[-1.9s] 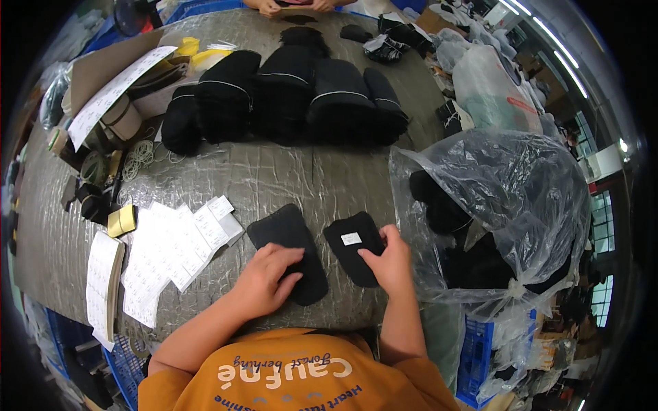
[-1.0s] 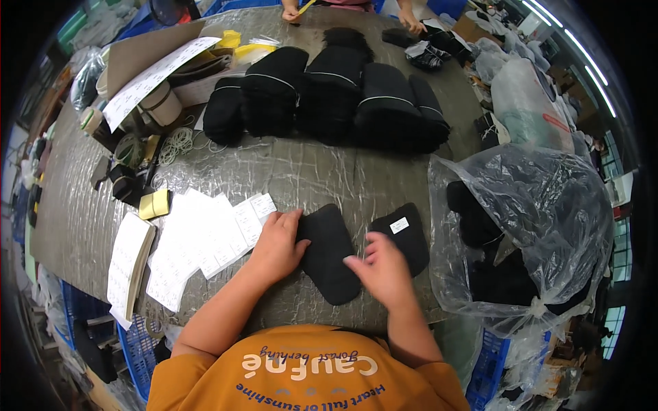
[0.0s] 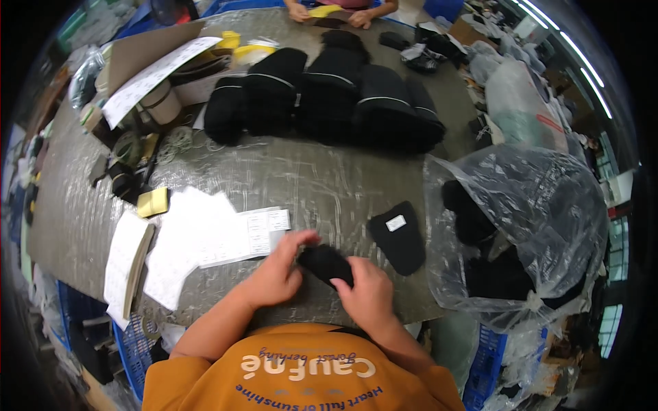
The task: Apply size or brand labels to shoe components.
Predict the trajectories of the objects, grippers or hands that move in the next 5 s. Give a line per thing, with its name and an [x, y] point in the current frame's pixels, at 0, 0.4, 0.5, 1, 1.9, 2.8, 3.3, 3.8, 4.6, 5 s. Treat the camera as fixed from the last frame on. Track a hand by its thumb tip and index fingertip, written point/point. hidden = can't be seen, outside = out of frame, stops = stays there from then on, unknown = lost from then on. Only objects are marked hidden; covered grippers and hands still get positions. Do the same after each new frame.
black fabric shoe tongue piece: [327, 264] [334, 268] [332, 267] [348, 259] [338, 273] stops
small sheet of white labels: [257, 232] [258, 247] [260, 253] [249, 267] [251, 286] [247, 282] [248, 280] [249, 279] [254, 278] [256, 279]
small white printed label: hidden hidden hidden [278, 247] [342, 264] [347, 258] [343, 264] [339, 263] stops
left hand: [294, 269]/[308, 236] [258, 237]/[258, 221] [259, 239]/[258, 228] [263, 247]/[256, 241] [315, 306]/[313, 295] [319, 307]/[315, 295] [317, 308]/[313, 297] [316, 309]/[312, 298] stops
right hand: [333, 283]/[346, 259] [342, 277]/[359, 246] [334, 277]/[346, 247] [282, 259]/[286, 231] [351, 261]/[350, 260] [354, 254]/[356, 253] [351, 262]/[352, 261] [347, 259]/[348, 259] [346, 259]/[348, 255] [343, 260]/[355, 247]

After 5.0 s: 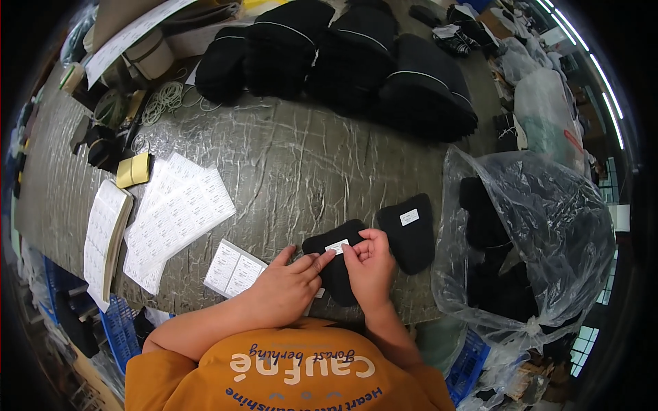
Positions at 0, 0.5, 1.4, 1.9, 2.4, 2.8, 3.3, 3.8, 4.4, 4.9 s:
black fabric shoe tongue piece: [339, 262] [340, 260] [340, 262] [342, 263] [342, 263] [342, 263] [343, 262] [345, 260] [345, 259] [406, 230]
small sheet of white labels: [247, 276] [251, 272] [246, 280] [246, 278] [248, 277] [251, 277] [252, 277] [262, 264] [247, 281] [249, 283]
small white printed label: [337, 248] [339, 245] [340, 246] [346, 249] [343, 245] [341, 245] [341, 243] [341, 240] [345, 243] [404, 220]
left hand: [310, 305]/[308, 283] [316, 296]/[310, 279] [306, 299]/[303, 285] [313, 297]/[312, 281] [313, 296]/[312, 281] [316, 298]/[316, 280] [314, 294]/[316, 277] [326, 282]/[325, 268] [308, 296]/[306, 288] [299, 285]/[296, 277]
right hand: [344, 247]/[358, 235] [354, 242]/[365, 230] [346, 249]/[353, 246] [355, 247]/[359, 248] [352, 244]/[355, 246] [351, 244]/[355, 247] [348, 242]/[359, 243] [358, 239]/[366, 227] [367, 236]/[372, 235] [376, 245]/[389, 231]

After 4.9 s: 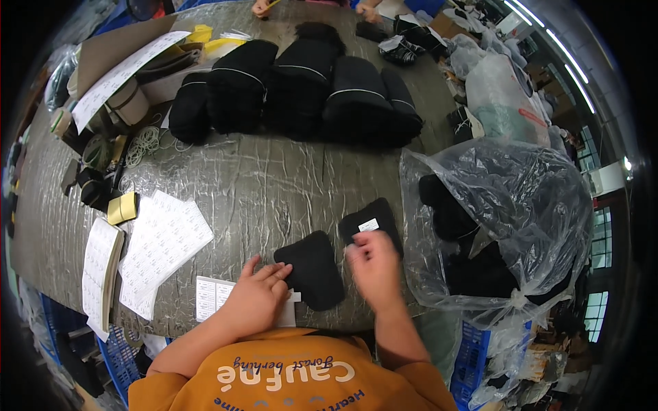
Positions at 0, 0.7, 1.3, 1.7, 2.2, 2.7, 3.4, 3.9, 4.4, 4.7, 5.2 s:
black fabric shoe tongue piece: [313, 269] [313, 269] [292, 274] [293, 274] [295, 271] [302, 273] [303, 270] [369, 235] [374, 239] stops
small sheet of white labels: [234, 302] [262, 304] [229, 299] [229, 299] [230, 298] [232, 297] [230, 296] [251, 295] [268, 285] [269, 287] [257, 287]
small white printed label: hidden [285, 277] [305, 260] [300, 261] [299, 258] [300, 260] [302, 254] [366, 228] stops
left hand: [281, 299]/[278, 292] [275, 279]/[259, 287] [291, 307]/[282, 298] [293, 307]/[283, 300] [291, 299]/[288, 290] [292, 302]/[288, 293] [289, 298]/[281, 292] [281, 279]/[275, 276] [264, 272]/[254, 274] [270, 273]/[262, 270] [260, 266]/[247, 268]
right hand: [347, 253]/[357, 238] [291, 275]/[296, 274] [315, 253]/[317, 254] [310, 256]/[313, 258] [308, 255]/[313, 253] [310, 255]/[320, 247] [321, 249]/[327, 246] [367, 235]/[375, 224] [285, 284]/[289, 262] [283, 287]/[290, 263] [312, 269]/[313, 268]

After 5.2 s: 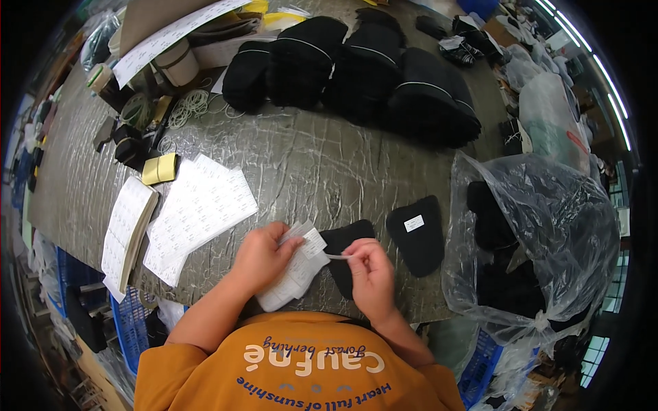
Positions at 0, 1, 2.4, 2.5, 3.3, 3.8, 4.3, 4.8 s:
black fabric shoe tongue piece: [347, 250] [339, 257] [348, 258] [349, 256] [413, 235] stops
small sheet of white labels: [294, 267] [289, 281] [296, 265] [293, 266] [317, 273] [277, 279] stops
small white printed label: [338, 257] [346, 245] [349, 237] [346, 238] [415, 227] stops
small white printed label: hidden hidden hidden hidden [333, 262] [350, 236] [342, 247] [340, 245]
left hand: [301, 246]/[286, 246] [322, 286]/[317, 276] [336, 270]/[330, 264] [331, 274]/[327, 267] [313, 249]/[298, 258] [310, 285]/[307, 275] [316, 289]/[311, 280] [316, 285]/[316, 277]
right hand: [353, 256]/[355, 256] [353, 241]/[356, 243] [363, 238]/[370, 228] [365, 237]/[372, 230] [342, 260]/[343, 254] [358, 239]/[359, 241] [351, 245]/[352, 248] [350, 243]/[352, 244]

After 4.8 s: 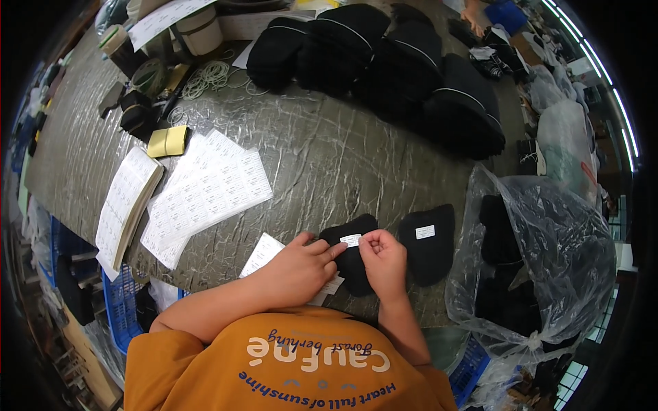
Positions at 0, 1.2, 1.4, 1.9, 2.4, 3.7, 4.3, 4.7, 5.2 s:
black fabric shoe tongue piece: [352, 257] [355, 255] [390, 262] [429, 246] stops
small sheet of white labels: [285, 267] [292, 266] [293, 272] [325, 273] [283, 273] [283, 271] [284, 266] [287, 262] [294, 252]
small white printed label: [351, 240] [353, 239] [386, 246] [430, 239] stops
small white printed label: hidden hidden hidden [341, 252] [355, 240] [350, 239] [349, 236] stops
left hand: [323, 280]/[322, 272] [325, 273]/[334, 257] [323, 275]/[329, 255] [327, 250]/[311, 254] [322, 284]/[317, 274] [320, 280]/[315, 271] [324, 274]/[320, 266] [326, 273]/[321, 264] [333, 263]/[331, 256]
right hand: [360, 240]/[362, 242] [371, 242]/[379, 241] [407, 243]/[415, 241] [347, 259]/[349, 257] [363, 238]/[364, 240] [358, 238]/[360, 242] [358, 236]/[367, 233] [358, 236]/[370, 231] [363, 237]/[374, 225]

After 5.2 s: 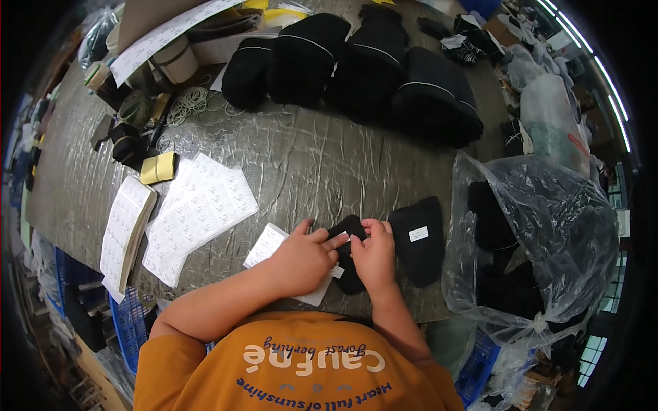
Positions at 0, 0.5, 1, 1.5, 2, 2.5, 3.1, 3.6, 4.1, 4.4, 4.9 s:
black fabric shoe tongue piece: [345, 256] [339, 255] [338, 255] [341, 255] [334, 259] [350, 258] [408, 235] [408, 235] [408, 235] [408, 235] hidden
small sheet of white labels: [286, 261] [276, 273] [276, 272] [284, 266] [287, 265] [279, 220] [282, 218] [288, 219] [296, 226] [284, 222] [284, 222]
small white printed label: [342, 237] [335, 239] [337, 239] [337, 238] [324, 239] [344, 242] [408, 224] [408, 224] [408, 224] [408, 224] hidden
tied bundle of black fabric pieces: hidden hidden hidden hidden hidden [516, 286] [516, 286] [514, 265] [520, 276] [503, 291] [455, 251]
left hand: [325, 267]/[322, 261] [313, 277]/[309, 271] [313, 275]/[308, 270] [319, 271]/[314, 264] [311, 255]/[315, 246] [273, 187]/[267, 187] [264, 194]/[262, 178] [263, 205]/[262, 190] [293, 214]/[294, 197] [367, 264]/[371, 254] [394, 262]/[409, 256]
right hand: [353, 239]/[361, 227] [346, 240]/[351, 238] [347, 239]/[352, 241] [349, 238]/[355, 229] [345, 236]/[351, 231] [361, 246]/[372, 238] [578, 265]/[587, 255] [528, 264]/[531, 247] [543, 281]/[562, 264] [511, 295]/[527, 295] [436, 293]/[477, 307]

